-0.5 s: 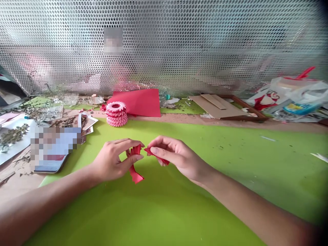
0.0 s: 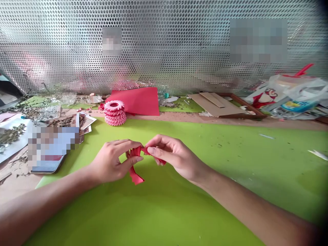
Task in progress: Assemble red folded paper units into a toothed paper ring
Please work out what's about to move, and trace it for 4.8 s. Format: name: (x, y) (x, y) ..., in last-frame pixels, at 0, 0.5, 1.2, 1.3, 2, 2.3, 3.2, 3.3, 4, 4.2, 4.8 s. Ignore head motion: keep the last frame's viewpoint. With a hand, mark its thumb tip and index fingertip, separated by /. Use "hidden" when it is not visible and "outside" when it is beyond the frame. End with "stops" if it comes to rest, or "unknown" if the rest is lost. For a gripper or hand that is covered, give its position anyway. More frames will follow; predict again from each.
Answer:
short strip of red paper units: (155, 154) (154, 154) (159, 153) (160, 153) (160, 158) (162, 156) (162, 158) (161, 159) (159, 155) stops
right hand: (146, 150)/(147, 151) (146, 151)/(146, 151) (148, 151)/(146, 152) (148, 151)/(146, 153) (150, 156)/(145, 155) (152, 152)/(149, 154) (152, 155)/(148, 154) (152, 156)/(146, 154) (146, 155)/(149, 161) (146, 156)/(150, 162) (142, 157)/(148, 163)

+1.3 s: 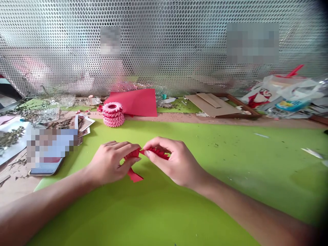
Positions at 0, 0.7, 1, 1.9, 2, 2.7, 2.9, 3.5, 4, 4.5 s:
right hand: (146, 152)/(144, 154) (147, 156)/(142, 156) (149, 153)/(146, 154) (149, 155)/(145, 154) (149, 156)/(144, 155) (144, 156)/(147, 162) (144, 156)/(147, 162) (139, 157)/(146, 163) (145, 151)/(149, 163) (141, 151)/(145, 165)

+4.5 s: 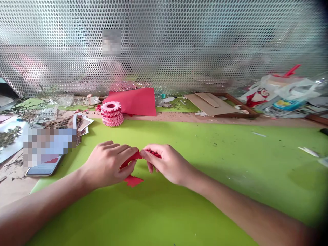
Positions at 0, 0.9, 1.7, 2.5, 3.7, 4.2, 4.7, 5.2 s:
long curved chain of red paper units (toothed ring): (131, 168) (132, 166) (134, 158) (141, 148) (137, 157) (137, 157) (134, 156) (137, 160)
left hand: (132, 158)/(137, 154) (133, 156)/(137, 151) (133, 150)/(132, 143) (138, 145)/(136, 151) (133, 146)/(136, 152) (135, 147)/(137, 150) (133, 149)/(137, 154) (130, 150)/(137, 158)
right hand: (140, 151)/(144, 165) (137, 149)/(142, 163) (143, 144)/(151, 158) (151, 136)/(146, 138) (145, 155)/(140, 158) (144, 155)/(143, 161) (146, 159)/(143, 159) (149, 161)/(146, 160)

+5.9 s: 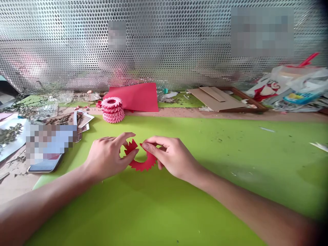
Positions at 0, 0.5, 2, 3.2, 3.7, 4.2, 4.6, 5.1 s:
long curved chain of red paper units (toothed ring): (140, 156) (141, 153) (139, 162) (138, 167) (137, 165) (137, 162) (140, 153) (140, 152)
left hand: (134, 148)/(132, 137) (135, 148)/(131, 145) (131, 155)/(136, 169) (138, 164)/(137, 174) (136, 162)/(135, 173) (137, 158)/(136, 170) (135, 143)/(134, 141) (136, 143)/(135, 147)
right hand: (143, 145)/(141, 150) (146, 146)/(141, 147) (151, 164)/(146, 159) (148, 169)/(142, 164) (148, 169)/(142, 166) (146, 167)/(141, 164) (148, 148)/(143, 147) (148, 147)/(143, 145)

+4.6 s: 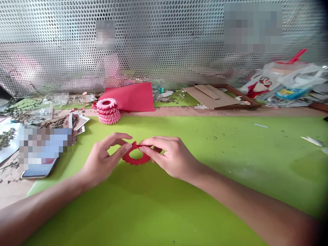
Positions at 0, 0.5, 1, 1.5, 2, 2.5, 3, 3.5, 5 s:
long curved chain of red paper units (toothed ring): (136, 154) (136, 152) (135, 152) (136, 151) (134, 153) (135, 150) (133, 155) (137, 157) (131, 163)
single red folded paper triangle: hidden hidden hidden hidden hidden hidden hidden (131, 139) (146, 143)
left hand: (130, 144)/(130, 141) (131, 144)/(131, 147) (130, 142)/(129, 145) (128, 145)/(129, 132) (129, 144)/(129, 142) (131, 145)/(130, 130) (126, 143)/(130, 141) (128, 142)/(127, 140) (133, 153)/(132, 146)
right hand: (143, 149)/(139, 147) (143, 148)/(138, 145) (140, 145)/(137, 147) (140, 146)/(141, 149) (136, 150)/(136, 151) (139, 145)/(139, 145) (137, 148)/(138, 149) (141, 145)/(143, 143) (147, 140)/(150, 149)

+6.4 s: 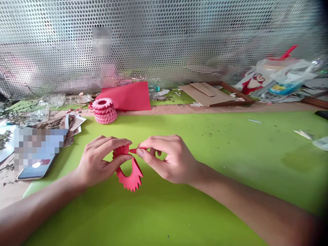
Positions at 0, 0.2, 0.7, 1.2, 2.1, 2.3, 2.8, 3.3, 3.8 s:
long curved chain of red paper units (toothed ring): (128, 169) (128, 169) (130, 163) (134, 162) (132, 163) (128, 155) (134, 151) (130, 161) (130, 161)
left hand: (130, 153)/(129, 144) (131, 153)/(129, 144) (130, 151)/(129, 144) (131, 152)/(132, 146) (130, 152)/(133, 144) (125, 146)/(127, 137) (125, 149)/(130, 149) (127, 161)/(131, 164) (130, 164)/(131, 166)
right hand: (139, 152)/(137, 157) (139, 152)/(138, 157) (139, 153)/(139, 157) (137, 152)/(136, 156) (133, 151)/(139, 157) (134, 155)/(136, 153) (140, 152)/(137, 152) (138, 164)/(137, 162) (137, 165)/(136, 164)

